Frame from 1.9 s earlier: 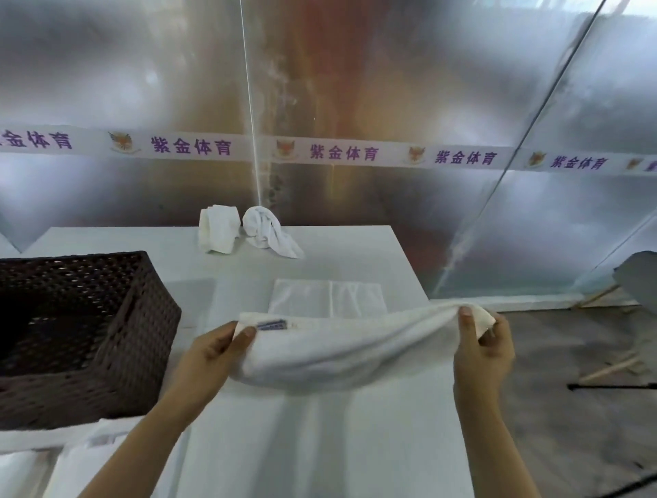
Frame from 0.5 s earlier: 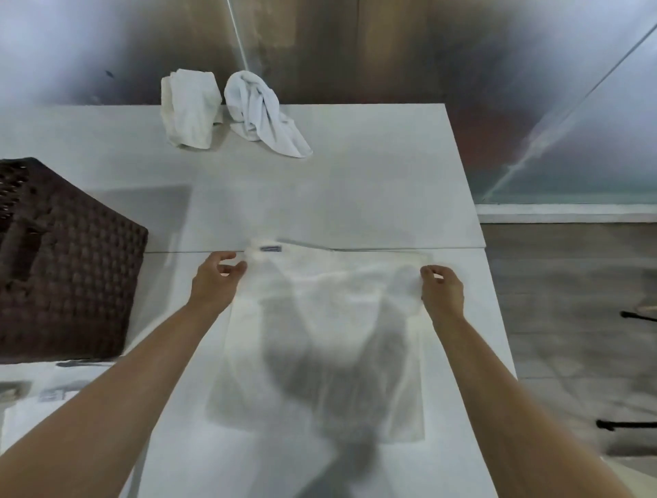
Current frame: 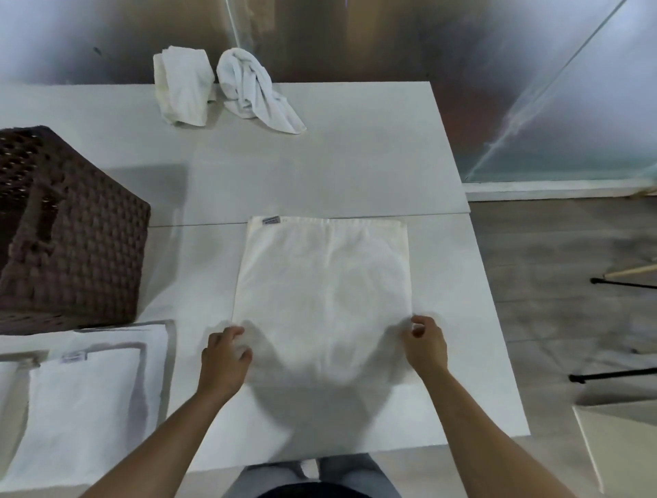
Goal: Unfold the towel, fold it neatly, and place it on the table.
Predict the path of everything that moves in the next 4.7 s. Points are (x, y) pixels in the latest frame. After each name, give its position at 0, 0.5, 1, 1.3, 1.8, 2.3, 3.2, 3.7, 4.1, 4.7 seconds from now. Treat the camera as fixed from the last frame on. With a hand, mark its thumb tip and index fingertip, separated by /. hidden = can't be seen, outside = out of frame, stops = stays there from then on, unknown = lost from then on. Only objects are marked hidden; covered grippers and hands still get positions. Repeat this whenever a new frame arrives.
cream towel with gray label: (324, 300) (324, 321) (327, 369) (335, 398) (349, 417) (340, 373) (333, 344) (328, 361) (325, 370) (330, 427)
left hand: (247, 355)/(242, 336) (229, 384)/(226, 377) (226, 439)/(220, 448) (233, 494)/(238, 489) (228, 481)/(228, 469) (237, 354)/(238, 351) (333, 403)/(326, 373) (320, 393)/(309, 360) (301, 488)/(317, 431) (282, 437)/(282, 442)
right hand: (407, 329)/(413, 319) (405, 401)/(407, 408) (416, 449)/(421, 450) (435, 477)/(441, 473) (467, 442)/(467, 434) (433, 337)/(434, 328) (385, 365)/(390, 351) (342, 450)/(355, 415) (367, 455)/(362, 427) (355, 456)/(359, 439)

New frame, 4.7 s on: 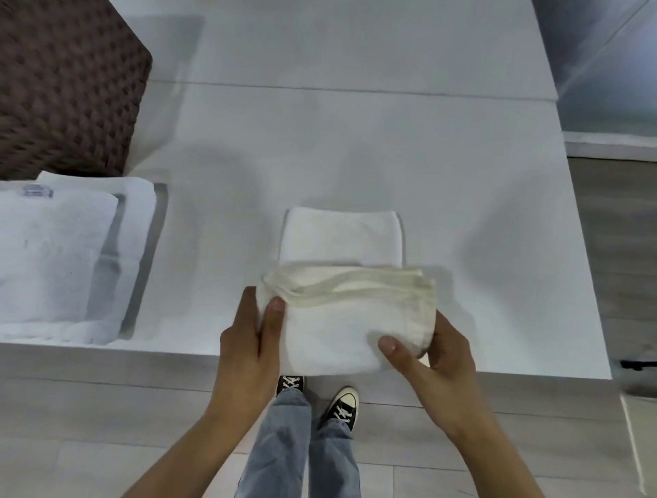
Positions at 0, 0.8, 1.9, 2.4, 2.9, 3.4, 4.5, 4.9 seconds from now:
cream towel with gray label: (345, 298) (335, 274) (312, 374) (139, 335) outside outside outside outside
left hand: (277, 298)/(277, 312) (292, 287)/(276, 264) (234, 380)/(224, 375) (1, 375)/outside outside outside outside outside
right hand: (376, 338)/(384, 318) (377, 254)/(387, 263) (367, 373)/(375, 392) (171, 308)/(186, 289) outside outside outside outside

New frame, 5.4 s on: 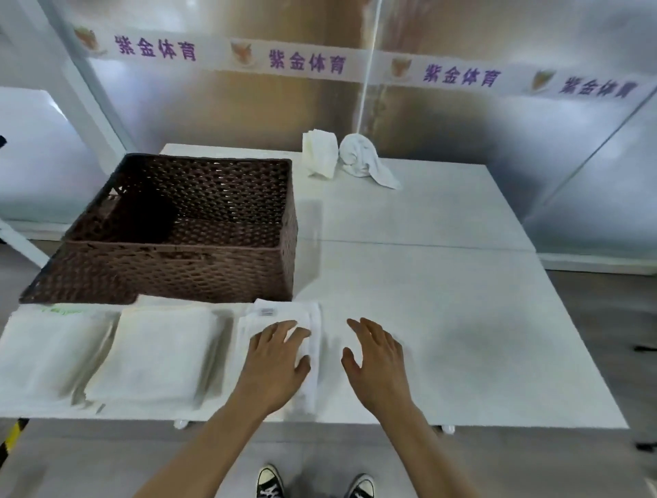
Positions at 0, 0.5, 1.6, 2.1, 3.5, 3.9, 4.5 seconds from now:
white towel with blue label: (364, 159) (364, 159) (364, 159) (363, 161) (427, 218) (457, 245) (467, 185)
left hand: (306, 354)/(309, 330) (380, 340)/(378, 322) (387, 246)/(375, 231) (392, 265)/(378, 235) (429, 251)/(430, 240) (408, 220)/(412, 217) (414, 92)/(411, 96)
right hand: (348, 350)/(351, 321) (421, 329)/(421, 307) (411, 212)/(405, 201) (390, 198)/(391, 187) (488, 222)/(486, 208) (555, 199)/(545, 197) outside

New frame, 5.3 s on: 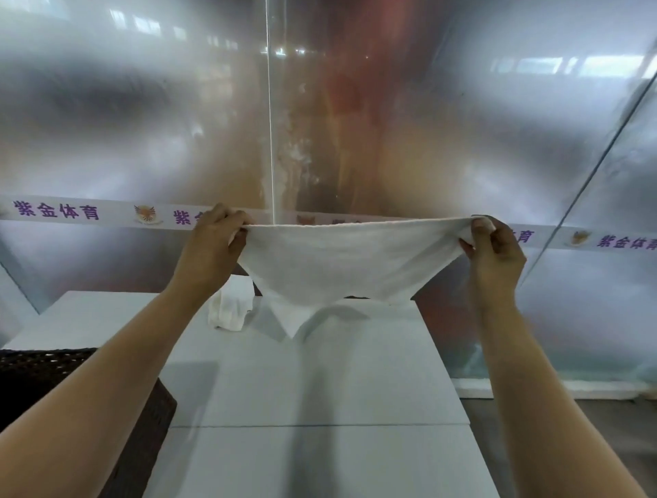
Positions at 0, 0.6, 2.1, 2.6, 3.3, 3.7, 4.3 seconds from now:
white towel with blue label: (344, 262) (313, 486) outside outside outside outside outside
left hand: (238, 233)/(246, 228) (199, 490)/(214, 487) outside (230, 456)/(223, 445) outside outside outside
right hand: (478, 224)/(470, 222) (448, 470)/(441, 471) outside (411, 463)/(410, 461) outside outside outside

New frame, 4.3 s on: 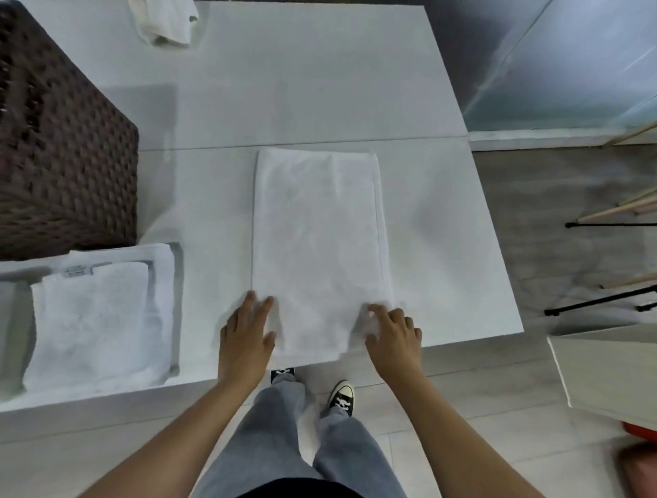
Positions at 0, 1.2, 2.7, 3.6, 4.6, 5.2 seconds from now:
white towel with blue label: (319, 255) (330, 332) (306, 260) (311, 277) (310, 303) (305, 312)
left hand: (270, 334)/(268, 298) (290, 462)/(292, 438) (248, 239)/(252, 218) (288, 331)/(284, 307) (276, 316)/(267, 324) (268, 325)/(248, 332)
right hand: (374, 337)/(372, 310) (418, 384)/(416, 371) (356, 215)/(363, 198) (360, 297)/(341, 277) (351, 283)/(357, 290) (341, 284)/(353, 288)

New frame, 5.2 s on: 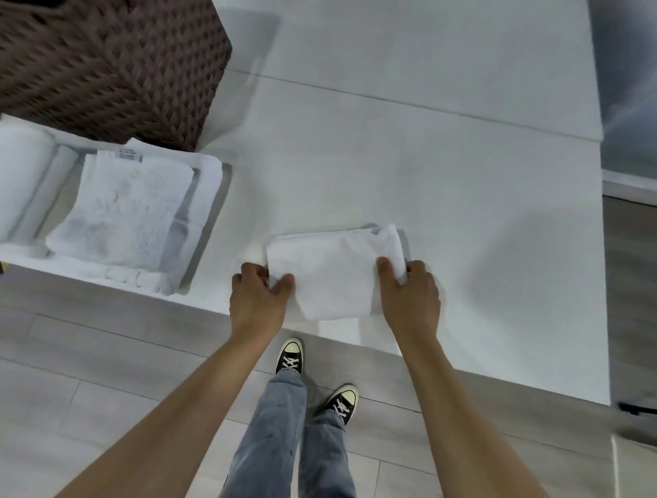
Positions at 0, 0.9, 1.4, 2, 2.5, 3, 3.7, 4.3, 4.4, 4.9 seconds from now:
white towel with blue label: (335, 273) (276, 256) (128, 231) (155, 235) (170, 233) (179, 228) (143, 210) stops
left hand: (290, 275)/(267, 276) (142, 282)/(147, 282) outside outside/(12, 260) (33, 245)/(23, 257) (78, 279)/(83, 237) (139, 163)/(155, 120) (272, 56)/(279, 30) (278, 66)/(281, 34) (290, 112)/(289, 58)
right hand: (387, 258)/(398, 270) (300, 199)/(300, 225) (54, 129)/(62, 148) (64, 133)/(92, 137) (105, 141)/(130, 135) (112, 181)/(129, 160) (207, 109)/(218, 70) (334, 23)/outside (331, 14)/outside (296, 8)/outside

